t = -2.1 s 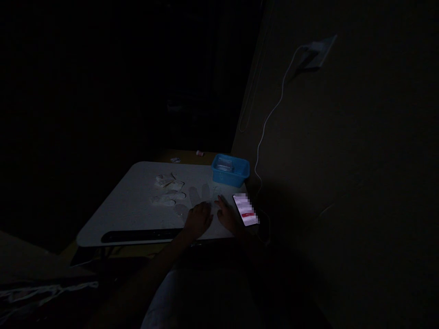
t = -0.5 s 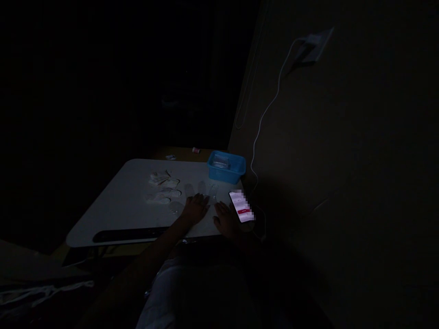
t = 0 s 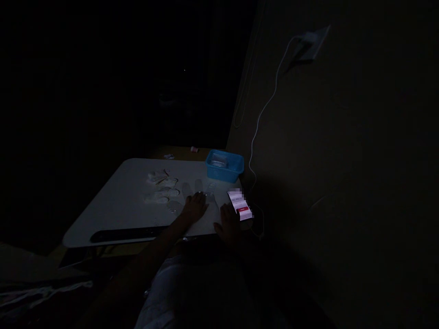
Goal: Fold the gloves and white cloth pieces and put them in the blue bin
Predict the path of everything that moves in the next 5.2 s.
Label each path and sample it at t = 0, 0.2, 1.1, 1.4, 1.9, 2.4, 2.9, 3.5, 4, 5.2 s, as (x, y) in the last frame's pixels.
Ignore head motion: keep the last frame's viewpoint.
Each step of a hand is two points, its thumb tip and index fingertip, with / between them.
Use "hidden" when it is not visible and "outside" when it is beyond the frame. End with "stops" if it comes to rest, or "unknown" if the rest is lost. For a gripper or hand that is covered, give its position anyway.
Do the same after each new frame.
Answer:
right hand: (215, 223)/(219, 208) (216, 224)/(220, 212) (211, 213)/(212, 202) (211, 214)/(209, 204) (213, 207)/(209, 200) (213, 210)/(209, 203) (215, 225)/(211, 217) (218, 242)/(214, 238) (214, 214)/(211, 206) (209, 207)/(209, 197)

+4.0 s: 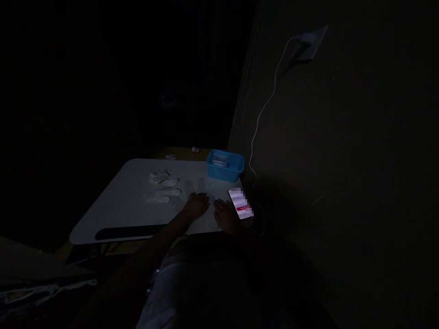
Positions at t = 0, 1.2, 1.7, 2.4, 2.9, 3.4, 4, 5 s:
right hand: (215, 213)/(212, 204) (210, 205)/(210, 196) (212, 205)/(213, 196) (212, 205)/(212, 197) (212, 205)/(211, 197) (212, 205)/(212, 196) (202, 202)/(208, 203) (205, 195)/(205, 196)

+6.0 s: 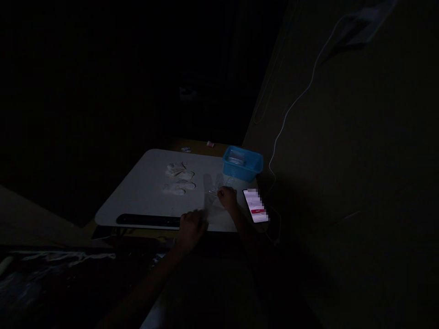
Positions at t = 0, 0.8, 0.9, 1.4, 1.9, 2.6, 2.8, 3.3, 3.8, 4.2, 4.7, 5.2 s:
left hand: (204, 220)/(204, 215) (201, 222)/(202, 222) (201, 227)/(202, 226) (204, 223)/(202, 215) (202, 225)/(204, 219) (204, 206)/(208, 198) (205, 208)/(208, 198) (205, 208)/(209, 198) (205, 208)/(209, 198) (206, 208)/(208, 196) (211, 198)/(216, 193) (223, 197)/(224, 192)
right hand: (219, 192)/(218, 192) (219, 192)/(218, 192) (219, 192)/(218, 192) (219, 192)/(218, 192) (219, 192)/(218, 193) (220, 191)/(218, 186) (216, 195)/(217, 185) (201, 223)/(205, 197) (203, 224)/(207, 197) (227, 203)/(222, 192) (234, 207)/(228, 194) (233, 206)/(227, 195)

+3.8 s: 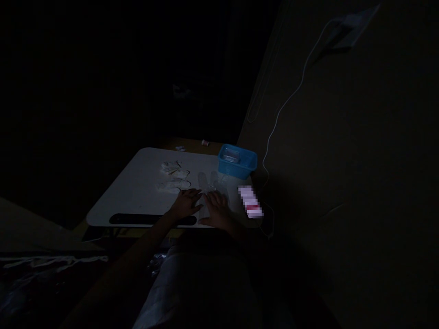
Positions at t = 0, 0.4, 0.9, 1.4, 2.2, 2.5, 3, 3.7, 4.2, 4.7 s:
clear plastic glove: (210, 195) (210, 195) (212, 194) (212, 196) (214, 197) (214, 198) (217, 203) (218, 207) stops
left hand: (201, 206)/(204, 196) (202, 206)/(204, 194) (207, 195)/(211, 191) (219, 194)/(219, 189) (216, 185)/(219, 182) (196, 215)/(202, 207) (201, 229)/(208, 210) (204, 221)/(212, 216) (203, 214)/(209, 212) (204, 212)/(208, 208)
right hand: (199, 221)/(203, 195) (222, 200)/(217, 190) (230, 204)/(223, 192) (229, 203)/(223, 192) (233, 226)/(229, 212) (227, 230)/(224, 220) (233, 226)/(227, 221) (230, 222)/(226, 214) (230, 215)/(226, 214) (230, 211)/(228, 209)

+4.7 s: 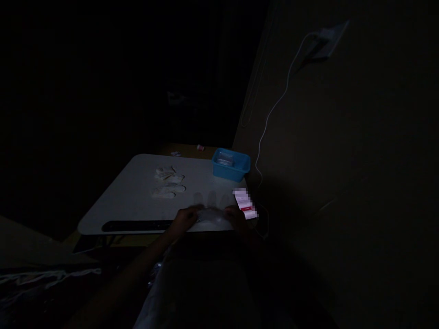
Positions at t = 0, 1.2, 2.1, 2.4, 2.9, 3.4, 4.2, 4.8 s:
left hand: (198, 215)/(203, 212) (195, 205)/(198, 202) (207, 219)/(202, 198) (204, 219)/(197, 198) (207, 218)/(202, 199) (204, 219)/(198, 199) (198, 212)/(196, 200) (195, 216)/(197, 204)
right hand: (225, 214)/(223, 212) (225, 211)/(225, 205) (223, 210)/(226, 199) stops

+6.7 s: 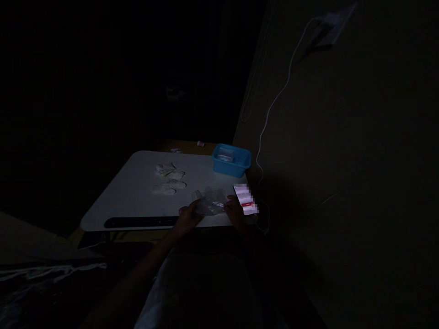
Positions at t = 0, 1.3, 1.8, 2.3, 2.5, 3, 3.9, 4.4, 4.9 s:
left hand: (202, 216)/(201, 201) (202, 214)/(199, 197) (205, 216)/(204, 200) (200, 215)/(199, 199) (200, 215)/(199, 201) (201, 209)/(199, 194) (198, 209)/(196, 196) stops

